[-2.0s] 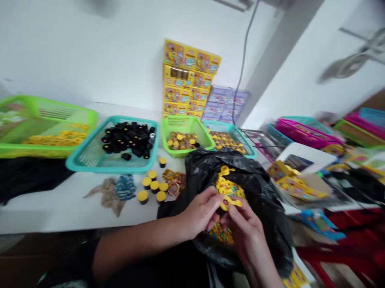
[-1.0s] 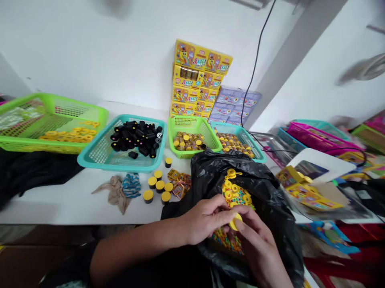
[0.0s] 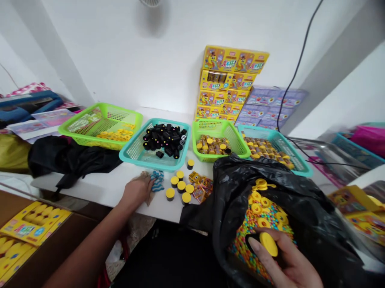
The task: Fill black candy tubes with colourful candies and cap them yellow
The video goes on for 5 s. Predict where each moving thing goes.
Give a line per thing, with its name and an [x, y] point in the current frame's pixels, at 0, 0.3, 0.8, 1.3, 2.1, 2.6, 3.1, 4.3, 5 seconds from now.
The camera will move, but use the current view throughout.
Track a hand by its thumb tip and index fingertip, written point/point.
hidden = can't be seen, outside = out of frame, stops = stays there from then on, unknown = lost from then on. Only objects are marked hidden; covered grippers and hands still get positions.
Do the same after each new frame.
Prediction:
black candy tube with yellow cap: [262, 243] [261, 244] [262, 243] [262, 243] [243, 246] [250, 239] [261, 232] [258, 227] [259, 228]
printed yellow label sleeve: hidden hidden hidden [200, 179] [227, 224] [234, 215] [237, 232] [238, 227] [244, 240]
left hand: [154, 181]/[150, 184] [152, 178]/[149, 177] [202, 190]/[195, 183] [201, 184]/[196, 180] [239, 224]/[226, 221] [237, 216]/[224, 218] [244, 244]/[231, 235] [249, 241]/[241, 230] [255, 233]/[253, 231]
right hand: [253, 242]/[255, 235] [252, 245]/[255, 239] [251, 242]/[254, 241] [250, 239]/[254, 241] [230, 251]/[233, 242] [237, 239]/[241, 235] [264, 226]/[252, 223] [246, 219]/[251, 225] [258, 221]/[250, 219]

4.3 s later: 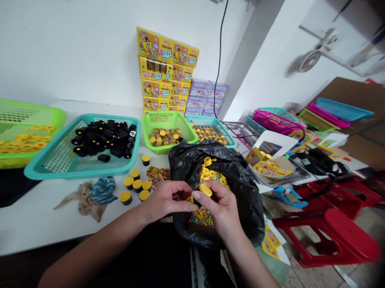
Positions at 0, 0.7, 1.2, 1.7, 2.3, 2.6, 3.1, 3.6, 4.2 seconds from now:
black candy tube with yellow cap: [202, 194] [203, 194] [199, 201] [201, 199] [203, 192] [203, 188] [204, 189] [206, 187] [203, 188]
printed yellow label sleeve: [189, 200] [194, 208] [192, 209] [195, 208] [198, 191] [201, 184] stops
left hand: [197, 207]/[193, 202] [200, 199]/[200, 199] [198, 196]/[198, 202] [197, 193]/[200, 201] [201, 179]/[201, 186] [201, 178]/[200, 179] [202, 177]/[206, 181] [202, 179]/[209, 183] [204, 182]/[208, 189]
right hand: [193, 191]/[198, 194] [201, 189]/[197, 191] [198, 202]/[197, 200] [206, 203]/[200, 185] [203, 196]/[205, 186] [203, 194]/[204, 180] [206, 196]/[203, 184] [207, 195]/[208, 183] [209, 196]/[204, 188]

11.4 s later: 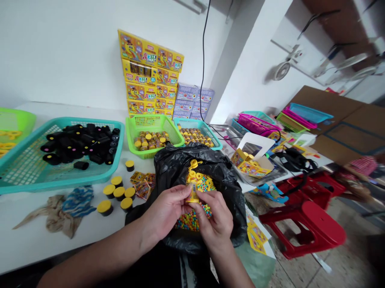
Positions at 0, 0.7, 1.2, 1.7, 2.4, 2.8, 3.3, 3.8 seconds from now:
printed yellow label sleeve: [192, 191] [191, 188] [190, 188] [191, 190] [183, 189] stops
left hand: [192, 187]/[192, 191] [191, 185]/[196, 191] [195, 189]/[196, 192] [195, 191]/[195, 192] [190, 186]/[184, 189] [192, 187]/[189, 186] [194, 187]/[194, 187] [193, 189]/[191, 186]
right hand: [196, 203]/[196, 196] [195, 201]/[195, 193] [195, 201]/[191, 197] [196, 201]/[193, 193] [194, 203]/[190, 196] [192, 205]/[190, 198] [196, 202]/[196, 204] [196, 203]/[192, 204]

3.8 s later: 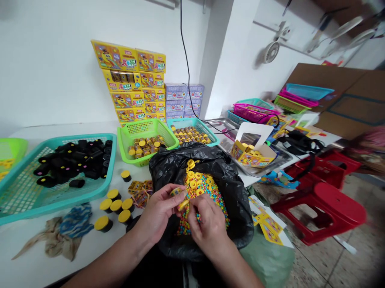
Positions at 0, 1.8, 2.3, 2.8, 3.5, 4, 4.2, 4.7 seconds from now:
black candy tube with yellow cap: [181, 200] [131, 140] hidden hidden hidden hidden hidden hidden
printed yellow label sleeve: [179, 196] [132, 142] hidden hidden hidden hidden hidden hidden
left hand: [187, 193]/[186, 190] [138, 133]/[136, 133] [141, 133]/[139, 131] [111, 212]/[91, 220] [76, 227]/[74, 232] [144, 198]/[138, 192] [144, 198]/[139, 194] [141, 186]/[140, 184]

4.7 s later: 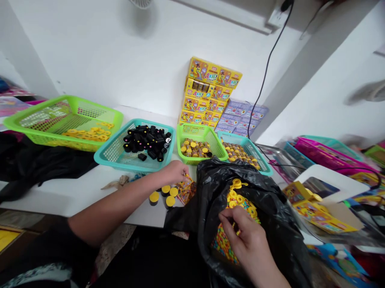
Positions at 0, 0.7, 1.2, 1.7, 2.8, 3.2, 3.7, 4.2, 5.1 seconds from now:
black candy tube with yellow cap: [170, 202] [171, 202] [176, 196] [210, 200] [238, 227] [234, 230] [241, 234] [239, 228] [241, 221]
printed yellow label sleeve: [186, 178] [162, 176] [159, 186] [196, 201] [233, 230] [230, 231] [232, 247] [239, 240] [248, 219]
left hand: [189, 182]/[188, 179] [166, 180]/[155, 184] [163, 188]/[153, 187] [204, 210]/[196, 208] [244, 245]/[232, 229] [248, 250]/[232, 234] [243, 241]/[246, 239] [246, 229]/[248, 227] [248, 209]/[250, 213]
right hand: [222, 216]/[220, 219] [171, 205]/[173, 198] [177, 199]/[175, 190] [211, 201]/[212, 198] [254, 239]/[247, 232] [247, 239]/[244, 232] [268, 258]/[251, 226] [245, 241]/[244, 225] [248, 234]/[251, 220]

